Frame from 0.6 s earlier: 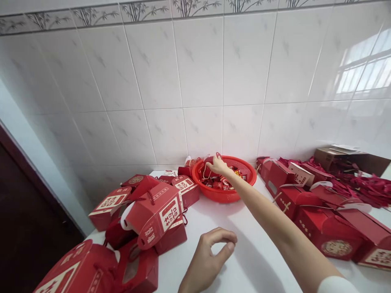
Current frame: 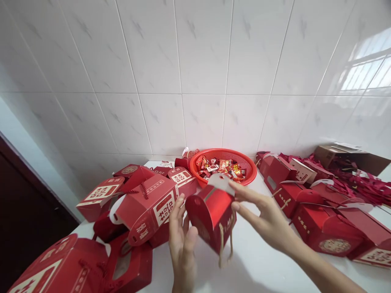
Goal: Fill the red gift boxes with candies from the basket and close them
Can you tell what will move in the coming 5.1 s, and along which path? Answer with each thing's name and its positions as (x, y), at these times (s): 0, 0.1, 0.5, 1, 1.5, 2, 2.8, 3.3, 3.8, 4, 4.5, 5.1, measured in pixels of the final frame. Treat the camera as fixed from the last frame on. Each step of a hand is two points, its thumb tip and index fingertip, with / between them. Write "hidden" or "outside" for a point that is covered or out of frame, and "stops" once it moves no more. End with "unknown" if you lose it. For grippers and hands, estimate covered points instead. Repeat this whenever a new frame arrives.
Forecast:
small red gift box with gold emblem: (212, 215) (216, 232) (220, 223) (226, 225) (227, 230) (228, 219) (228, 215) stops
red and gold biscuit packet: hidden hidden hidden hidden hidden hidden hidden (223, 171) (197, 216) (191, 216) (191, 223) (196, 223)
left hand: (191, 221)/(181, 198) (197, 220)/(187, 199) (214, 236)/(221, 229) (214, 236)/(215, 204) (221, 233)/(205, 208) (217, 221)/(204, 202) (210, 217)/(206, 203) (208, 217)/(206, 205) (196, 217)/(194, 207) (195, 218)/(192, 213) (191, 219)/(189, 211) (197, 219)/(196, 214)
right hand: (232, 202)/(227, 181) (230, 218)/(223, 194) (231, 216)/(227, 199) (238, 207)/(245, 222) (242, 236)/(234, 204) (242, 212)/(239, 198) (221, 175)/(220, 169) (215, 166)/(216, 166) (212, 205)/(208, 208) (202, 227)/(203, 219) (229, 171)/(229, 170) (227, 183)/(220, 173)

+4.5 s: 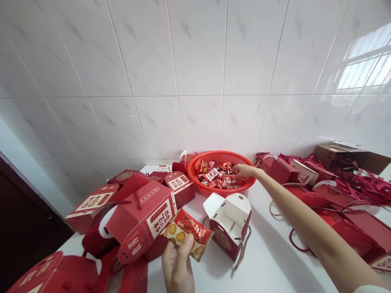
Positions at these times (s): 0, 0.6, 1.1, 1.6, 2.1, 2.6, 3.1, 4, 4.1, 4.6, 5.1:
red and gold biscuit packet: (189, 234) (194, 234) (195, 233) (195, 232) (197, 232) stops
red wrapped candies: hidden hidden hidden hidden hidden hidden hidden hidden (236, 175) (231, 176) (228, 214)
left hand: (188, 230)/(187, 219) (195, 230)/(194, 223) (197, 231)/(195, 223) (201, 230)/(198, 219) (199, 229)/(198, 222) (200, 230)/(198, 226) (200, 230)/(200, 225) (201, 229)/(201, 225) stops
right hand: (229, 174)/(229, 173) (227, 187)/(220, 176) (220, 171)/(222, 169) (220, 173)/(222, 171) (225, 165)/(225, 164) (227, 176)/(227, 175) (228, 161)/(228, 161) (228, 172)/(229, 172) (227, 171)/(227, 171) (224, 171)/(226, 173) (220, 193)/(219, 193)

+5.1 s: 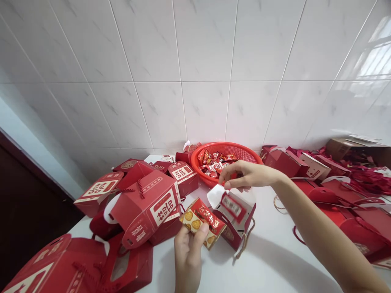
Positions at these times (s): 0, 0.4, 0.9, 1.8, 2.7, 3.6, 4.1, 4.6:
small red gift box with gold emblem: (234, 218) (234, 218) (234, 218) (236, 223) (239, 225) (244, 241) (252, 247) (260, 256)
red and gold biscuit packet: (203, 222) (204, 222) (239, 185) (236, 225) hidden hidden hidden hidden
red wrapped candies: (233, 207) (228, 217) (228, 217) hidden hidden hidden hidden hidden
left hand: (206, 221)/(206, 216) (207, 221)/(208, 218) (229, 235)/(228, 212) (226, 231)/(229, 239) (237, 244)/(229, 211) (230, 231)/(237, 222) (240, 233)/(243, 220) (284, 269)/(268, 215)
right hand: (225, 186)/(223, 185) (221, 190)/(221, 193) (239, 176)/(236, 173) (233, 220)/(241, 234) (246, 214)/(239, 193) (259, 223)/(253, 217) (274, 232)/(262, 206) (254, 226)/(252, 207)

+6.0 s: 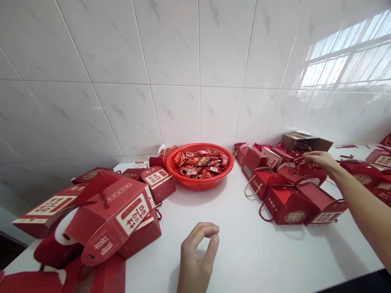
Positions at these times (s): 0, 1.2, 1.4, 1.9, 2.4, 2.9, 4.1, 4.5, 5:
red gift box with double-happiness label: (110, 220) (114, 210) (134, 205) (201, 234) (204, 250) (223, 231) (213, 226) stops
left hand: (216, 234)/(220, 237) (197, 233)/(201, 235) (191, 238)/(195, 238) (192, 231)/(167, 218) (180, 243)/(181, 222) (194, 238)/(206, 231) (214, 249)/(193, 209) stops
right hand: (304, 141)/(302, 143) (111, 225)/(128, 178) (135, 199)/(148, 168) (210, 215)/(210, 206) (206, 266)/(193, 245) (235, 205)/(231, 208) (218, 162)/(217, 159) (219, 154)/(222, 156) (213, 174)/(212, 169)

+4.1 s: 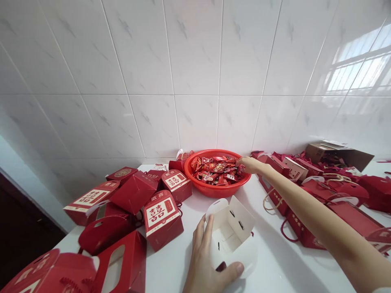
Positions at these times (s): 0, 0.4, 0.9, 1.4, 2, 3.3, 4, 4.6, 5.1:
right hand: (235, 169)/(234, 166) (236, 161)/(239, 163) (230, 181)/(229, 176) (227, 167)/(230, 166) (229, 168)/(230, 167) (228, 162)/(231, 165) (217, 180)/(200, 173) (204, 180)/(203, 177) (201, 185)/(201, 182)

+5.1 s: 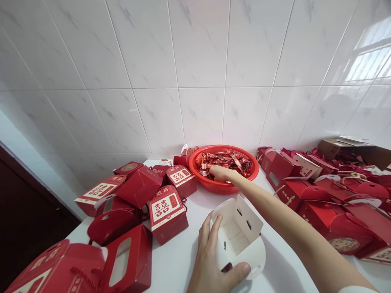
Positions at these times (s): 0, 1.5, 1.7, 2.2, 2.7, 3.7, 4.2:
red gift box with double-happiness label: (238, 237) (238, 238) (238, 237) (234, 232) (234, 236) (225, 239) (223, 232)
handful of red wrapped candies: hidden (225, 169) (228, 165) (233, 221) (227, 239) (227, 239) hidden
left hand: (240, 263)/(219, 216) (241, 264)/(220, 216) (242, 264)/(220, 216) (235, 248)/(212, 211) (236, 249)/(213, 208) (220, 243)/(210, 223) (221, 244)/(218, 226)
right hand: (205, 181)/(205, 178) (220, 173)/(220, 169) (220, 164)/(223, 166) (227, 180)/(233, 185) (214, 194)/(216, 207) (238, 257)/(228, 234) (232, 270)/(222, 231)

